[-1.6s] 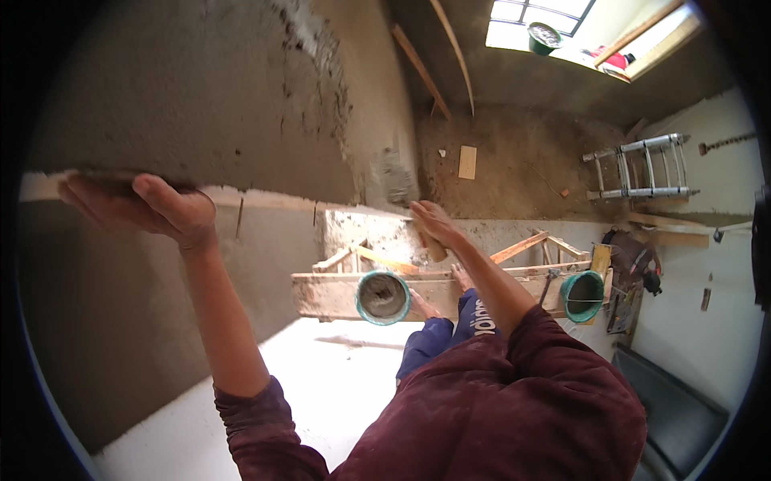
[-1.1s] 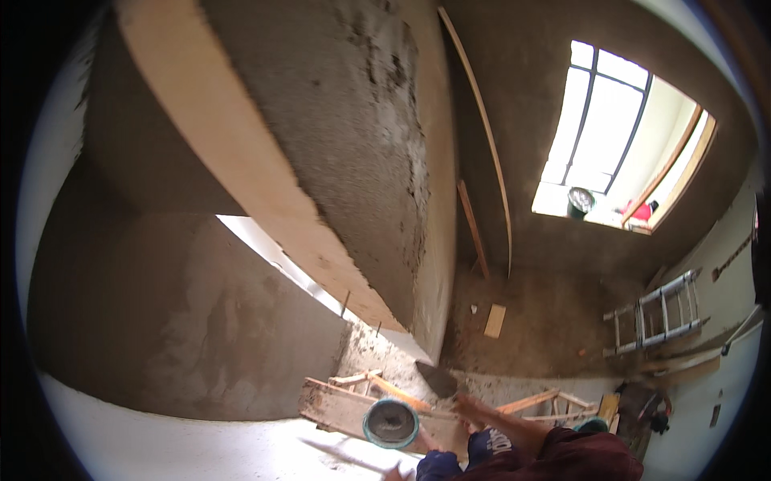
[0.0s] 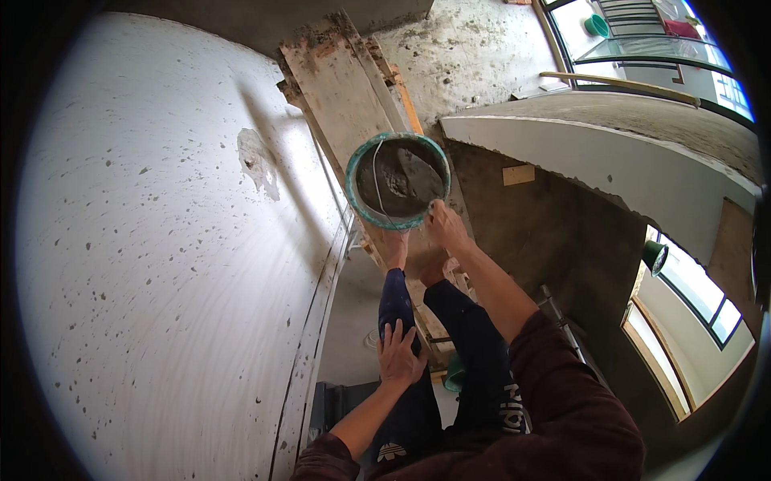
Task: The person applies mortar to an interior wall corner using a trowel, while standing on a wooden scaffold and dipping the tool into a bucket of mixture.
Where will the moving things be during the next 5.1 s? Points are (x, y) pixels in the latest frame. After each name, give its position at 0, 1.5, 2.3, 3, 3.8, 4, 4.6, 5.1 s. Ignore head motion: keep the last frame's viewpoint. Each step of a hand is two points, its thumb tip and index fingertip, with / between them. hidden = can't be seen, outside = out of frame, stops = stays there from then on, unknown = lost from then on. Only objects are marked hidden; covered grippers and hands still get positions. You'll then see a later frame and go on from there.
steel trowel with wooden handle: (426, 192) (470, 255) hidden hidden hidden hidden hidden hidden
left hand: (425, 351)/(412, 328) (379, 310)/(361, 291) unknown
right hand: (428, 219)/(434, 211) (480, 310)/(473, 291) unknown

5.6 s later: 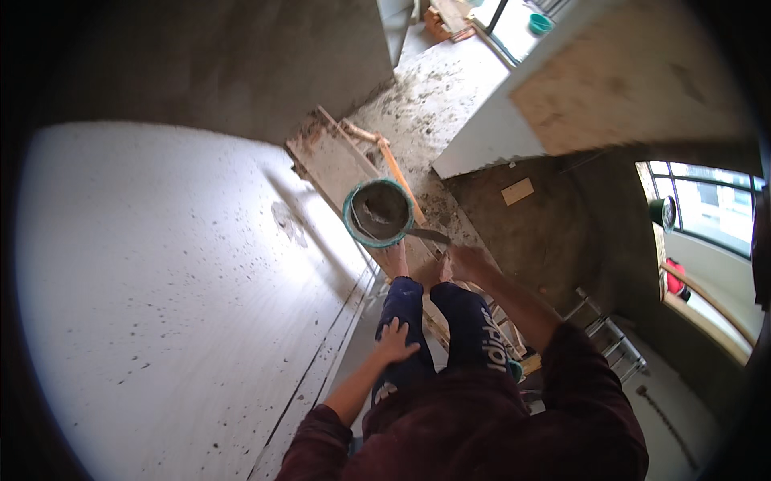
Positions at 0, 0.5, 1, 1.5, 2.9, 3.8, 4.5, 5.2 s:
steel trowel with wooden handle: (441, 239) (391, 200) (395, 221) (383, 222) hidden hidden hidden hidden
left hand: (415, 346)/(405, 324) (424, 331)/(417, 319) (420, 326)/(414, 317) (412, 331)/(408, 321) (331, 236)/(328, 225) (338, 224)/(332, 214) (295, 220)/(289, 225) unknown
right hand: (453, 269)/(456, 255) (404, 213)/(403, 205) (398, 232)/(404, 233) (394, 240)/(395, 236) unknown

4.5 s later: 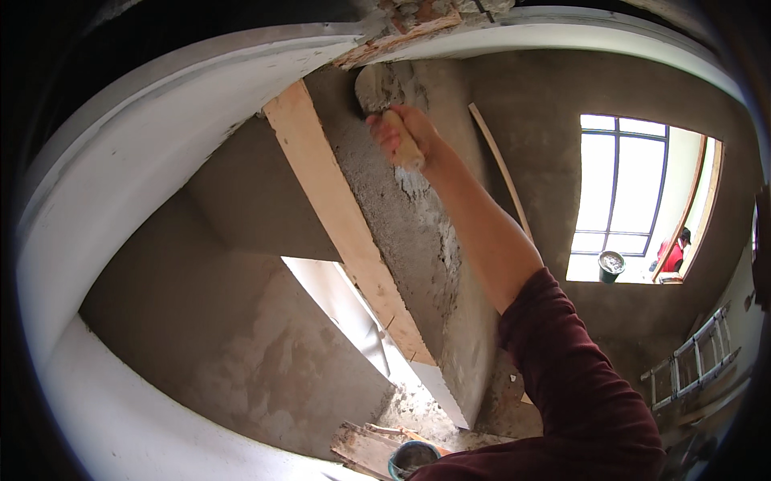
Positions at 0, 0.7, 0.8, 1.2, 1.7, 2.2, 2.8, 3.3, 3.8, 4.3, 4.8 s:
steel trowel with wooden handle: (383, 108) (414, 119) (408, 112) (389, 114) (379, 166) (397, 144) (387, 212) (444, 436) (429, 447) (428, 465) (432, 458)
left hand: (346, 469)/(344, 476) (338, 161)/(308, 124) (334, 164)/(304, 127) (321, 170)/(302, 127) (310, 173)/(293, 134) (314, 169)/(300, 128) (302, 216)/(294, 169) outside outside outside outside
right hand: (387, 109)/(372, 121) (430, 114)/(419, 129) (421, 108)/(412, 121) (397, 109)/(392, 129) (395, 162)/(392, 190) (408, 144)/(405, 166) (408, 211)/(409, 239) (458, 445)/(460, 438) (438, 454)/(439, 452) (437, 469)/(436, 465) (449, 463)/(446, 459)

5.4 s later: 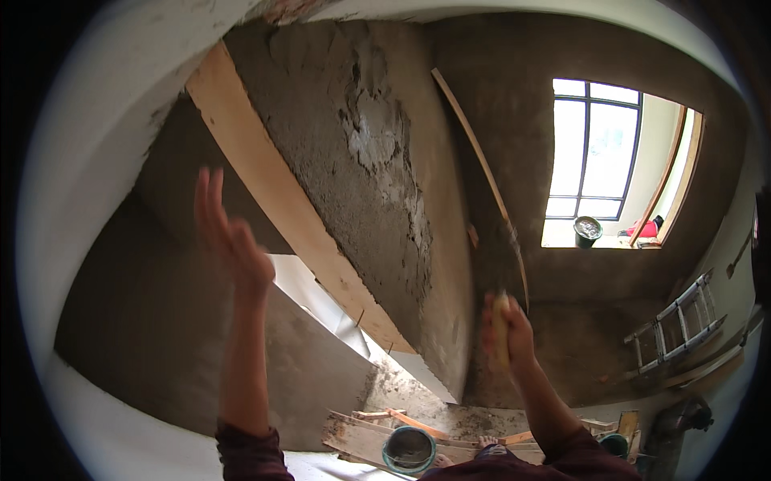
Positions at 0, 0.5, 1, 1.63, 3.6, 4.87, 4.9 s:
steel trowel with wooden handle: (496, 286) (372, 107) (402, 112) (363, 119) (422, 438) (457, 437) (459, 429)
left hand: (242, 228)/(222, 180) (249, 134)/(226, 88) (240, 133)/(226, 85) (237, 142)/(221, 89) outside (372, 445)/(362, 437) (355, 435)/(342, 423)
right hand: (506, 308)/(495, 299) (377, 127)/(395, 116) (417, 109)/(405, 119) (377, 120)/(374, 139) (436, 440)/(435, 437) (473, 441)/(471, 448) (475, 438)/(472, 443)

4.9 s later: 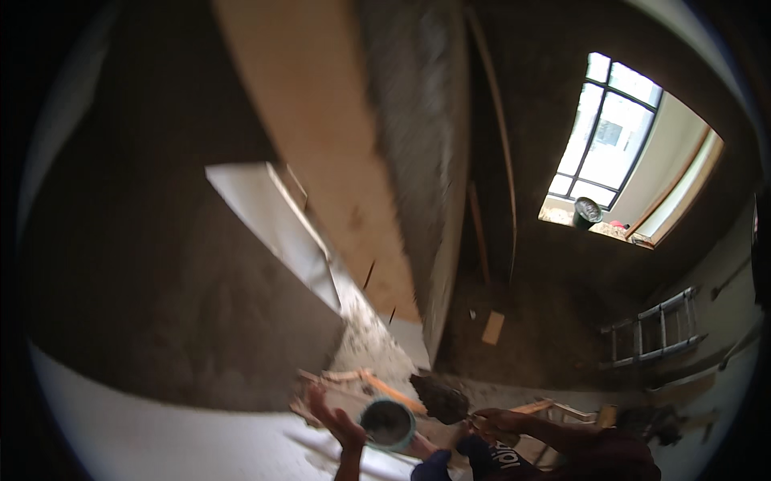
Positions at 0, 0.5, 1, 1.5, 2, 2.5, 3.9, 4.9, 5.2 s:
steel trowel with wooden handle: (455, 409) (578, 181) (478, 14) (462, 26) (469, 221) (421, 415) (399, 427) (558, 205) (580, 63)
right hand: (473, 422)/(468, 427) (580, 208)/(561, 196) (464, 21)/(474, 25) (468, 32)/(458, 39) (503, 230)/(489, 252) (438, 418)/(437, 413) (417, 429)/(413, 428) (567, 235)/(546, 220) (552, 52)/(554, 58)

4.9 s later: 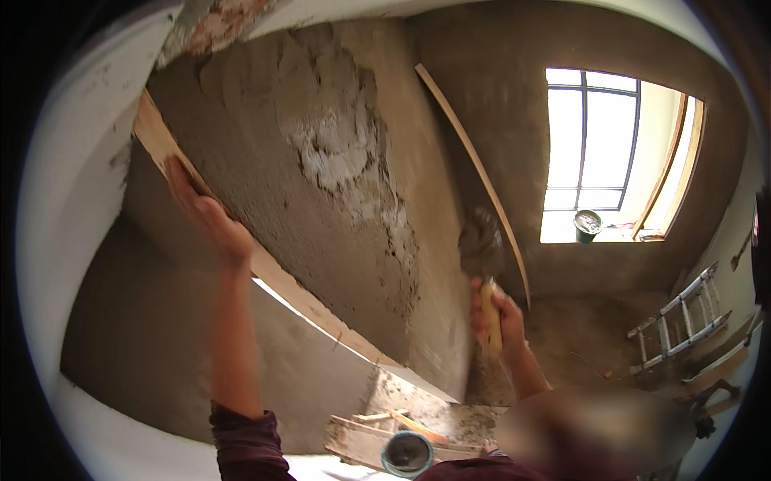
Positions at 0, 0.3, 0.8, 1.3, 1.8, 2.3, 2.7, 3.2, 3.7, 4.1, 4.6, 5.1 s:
steel trowel with wooden handle: (485, 271) (494, 123) (415, 131) (376, 86) (393, 236) (451, 445) (417, 436) (431, 456) (431, 451) (452, 415) (515, 171) (425, 38)
left hand: (197, 205)/(170, 161) (207, 203)/(174, 163) (212, 197)/(174, 157) (210, 199)/(176, 160) (209, 221)/(184, 176) outside outside outside outside (280, 405)/(263, 377) (241, 223)/(198, 178) (246, 227)/(202, 179)
right hand: (496, 295)/(478, 285) (460, 128)/(471, 127) (400, 144)/(400, 144) (384, 81)/(374, 89) (422, 231)/(408, 258) (465, 447)/(465, 440) (429, 438)/(428, 434) (439, 460)/(442, 458) (446, 458)/(445, 454) (475, 433)/(466, 433) (521, 188)/(507, 180) (392, 58)/(404, 53)

